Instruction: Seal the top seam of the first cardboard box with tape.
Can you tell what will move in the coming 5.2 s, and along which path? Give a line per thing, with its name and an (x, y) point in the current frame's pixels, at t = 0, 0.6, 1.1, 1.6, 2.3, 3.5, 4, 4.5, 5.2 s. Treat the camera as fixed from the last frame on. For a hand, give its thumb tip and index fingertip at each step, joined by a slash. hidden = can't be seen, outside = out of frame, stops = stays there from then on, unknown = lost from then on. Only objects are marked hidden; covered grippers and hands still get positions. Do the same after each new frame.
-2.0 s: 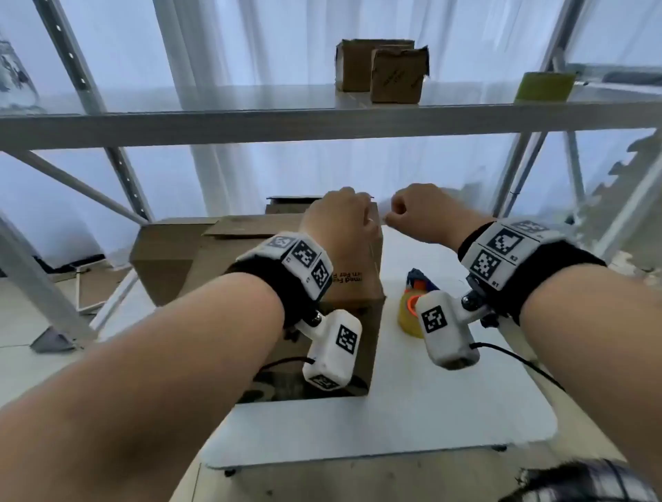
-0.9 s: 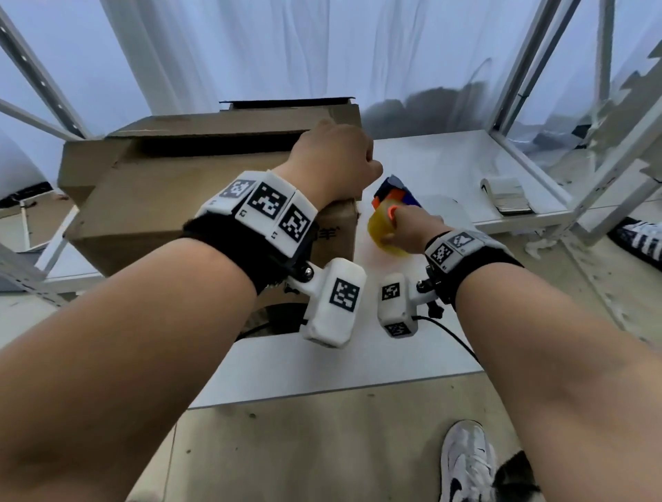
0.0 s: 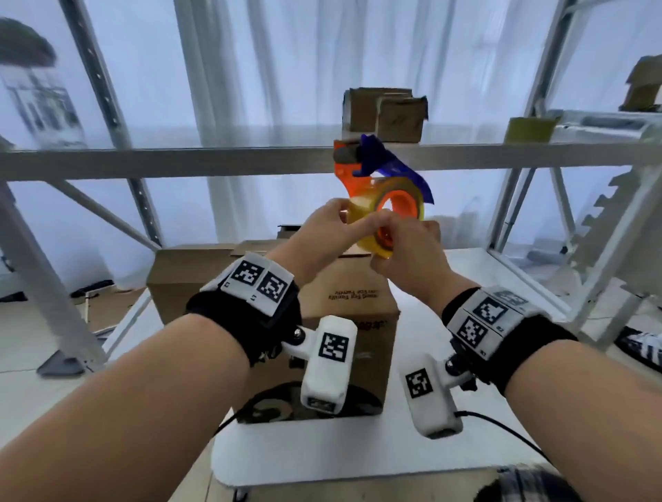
large printed cardboard box: (321, 321) (321, 321) (308, 326) (346, 337) stops
orange and blue tape dispenser: (383, 197) (284, 238) (299, 214) (301, 236) (295, 243) (325, 248) (319, 257) stops
left hand: (387, 209)/(360, 207) (277, 243)/(277, 228) (256, 268)/(244, 241) (294, 283)/(285, 268) (245, 211)/(253, 234) (200, 274)/(200, 278) (223, 278)/(216, 300) (267, 305)/(257, 334) (293, 291)/(265, 279)
right hand: (372, 251)/(369, 226) (274, 251)/(285, 201) (290, 227)/(310, 183) (294, 253)/(292, 201) (291, 261)/(285, 209) (306, 258)/(299, 221) (302, 269)/(296, 236) stops

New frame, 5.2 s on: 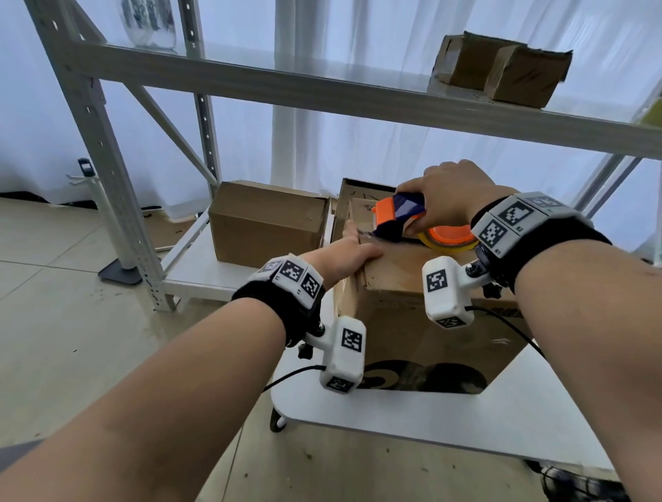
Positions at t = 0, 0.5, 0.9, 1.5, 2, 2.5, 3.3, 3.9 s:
orange and blue tape dispenser: (426, 223) (424, 223) (424, 223) (423, 224) (424, 224) (423, 222) (408, 213) (423, 221)
left hand: (390, 249)/(349, 230) (380, 249)/(359, 270) (365, 241)/(358, 250) (325, 304)/(343, 261) (326, 292)/(340, 262) (397, 262)/(365, 218) (371, 243)/(356, 206) (390, 240)/(365, 209)
right hand: (399, 230)/(394, 191) (397, 230)/(395, 193) (397, 230)/(395, 192) (397, 230)/(396, 193) (397, 232)/(395, 192) (401, 231)/(400, 197) (383, 220)/(378, 180) (404, 223)/(382, 177)

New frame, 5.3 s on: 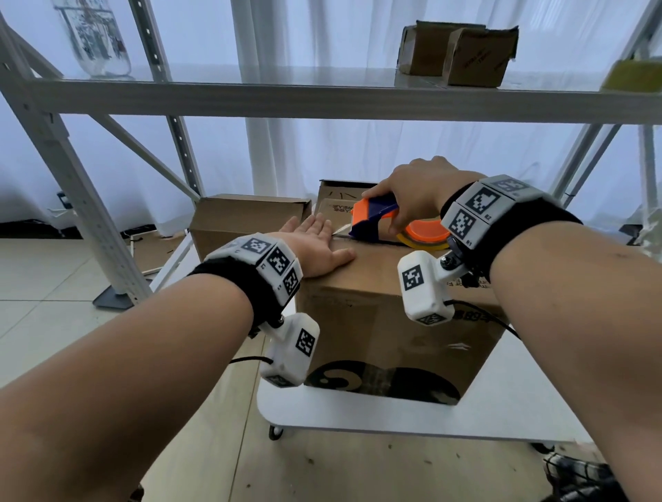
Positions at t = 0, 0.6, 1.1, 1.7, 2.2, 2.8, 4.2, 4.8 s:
large printed cardboard box: (391, 308) (384, 303) (386, 302) (387, 301) (382, 302) (362, 296) (350, 290) (353, 288)
orange and blue tape dispenser: (401, 221) (394, 217) (434, 223) (428, 227) (431, 226) (404, 219) (415, 216) (431, 216)
left hand: (354, 250)/(327, 221) (347, 238)/(330, 213) (364, 247)/(328, 216) (380, 250)/(342, 218) (365, 247)/(327, 216) (358, 244)/(330, 211) (349, 246)/(320, 215) (373, 250)/(341, 217)
right hand: (386, 228)/(361, 189) (377, 224)/(355, 183) (413, 230)/(392, 184) (413, 233)/(391, 189) (412, 231)/(393, 185) (381, 224)/(364, 179) (395, 226)/(373, 179) (412, 226)/(389, 181)

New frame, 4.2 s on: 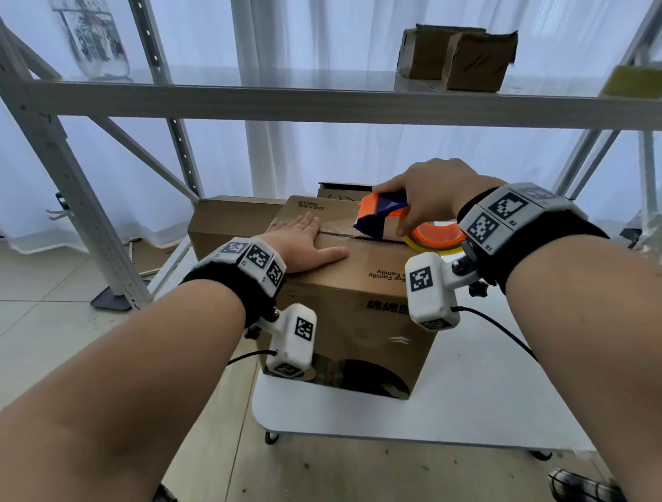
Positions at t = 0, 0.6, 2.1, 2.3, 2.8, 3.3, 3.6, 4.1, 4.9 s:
large printed cardboard box: (346, 295) (349, 293) (345, 293) (330, 294) (324, 290) stops
orange and blue tape dispenser: (412, 221) (428, 221) (428, 228) (410, 229) (418, 229) (418, 231) (438, 222) (448, 255) (440, 256)
left hand: (346, 250)/(317, 218) (370, 255)/(338, 221) (363, 253)/(329, 214) (353, 249)/(320, 216) (366, 250)/(327, 219) (367, 251)/(335, 217) (367, 253)/(333, 218) (370, 254)/(338, 221) (385, 259)/(366, 229)
right hand: (391, 231)/(371, 184) (409, 231)/(387, 185) (409, 236)/(390, 193) (398, 237)/(380, 195) (398, 233)/(382, 183) (397, 237)/(385, 189) (415, 231)/(398, 179) (423, 258)/(419, 206) (418, 259)/(421, 208)

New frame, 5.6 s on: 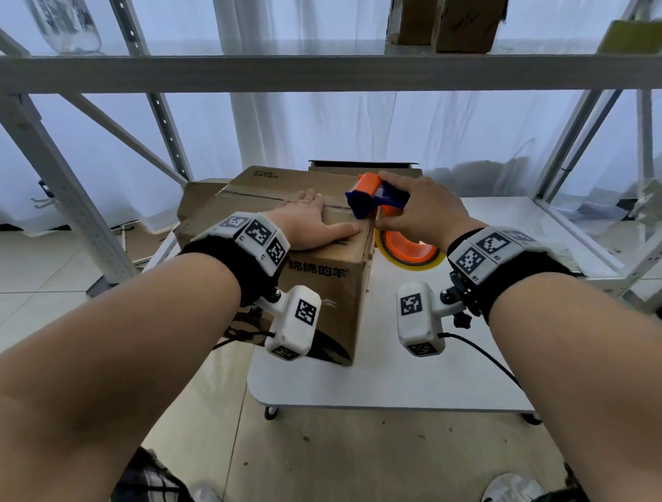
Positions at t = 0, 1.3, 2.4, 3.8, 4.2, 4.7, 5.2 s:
large printed cardboard box: (288, 259) (298, 254) (310, 254) (308, 237) stops
orange and blue tape dispenser: (396, 219) (415, 210) (459, 226) (395, 264) (403, 292) (400, 296) (399, 297)
left hand: (358, 227)/(318, 194) (374, 238)/(349, 194) (375, 238)/(371, 198) (346, 224)/(367, 199) (347, 227)/(376, 204) (348, 229)/(375, 213) (346, 230)/(373, 204)
right hand: (375, 221)/(383, 171) (391, 211)/(390, 161) (430, 231)/(446, 207) (384, 272)/(412, 257) (390, 293)/(417, 280) (389, 304)/(415, 289) (389, 300)/(406, 286)

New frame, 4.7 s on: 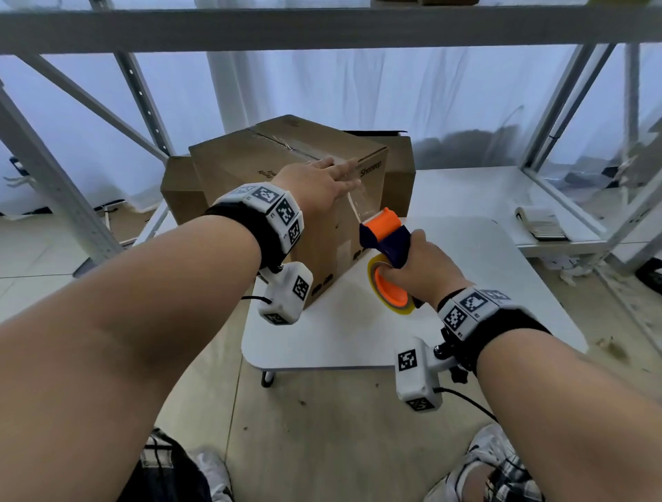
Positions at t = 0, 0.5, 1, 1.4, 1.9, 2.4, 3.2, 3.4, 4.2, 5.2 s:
orange and blue tape dispenser: (389, 259) (388, 259) (400, 259) (402, 261) (398, 259) (384, 258) (377, 255) (381, 269) (442, 245) (427, 261)
left hand: (336, 193)/(362, 176) (333, 193)/(360, 167) (335, 196)/(363, 172) (335, 197)/(362, 170) (338, 198)/(361, 170) (331, 194)/(356, 163) (329, 195)/(356, 162) (325, 193)/(353, 159) (331, 211)/(333, 158) (329, 193)/(336, 156)
right hand: (378, 267)/(403, 251) (378, 263)/(394, 248) (392, 271)/(418, 256) (388, 270)/(418, 257) (380, 257)/(401, 238) (370, 255)/(389, 251) (371, 244)/(386, 251) (368, 258)/(375, 264) (438, 230)/(469, 233) (369, 189)/(374, 181)

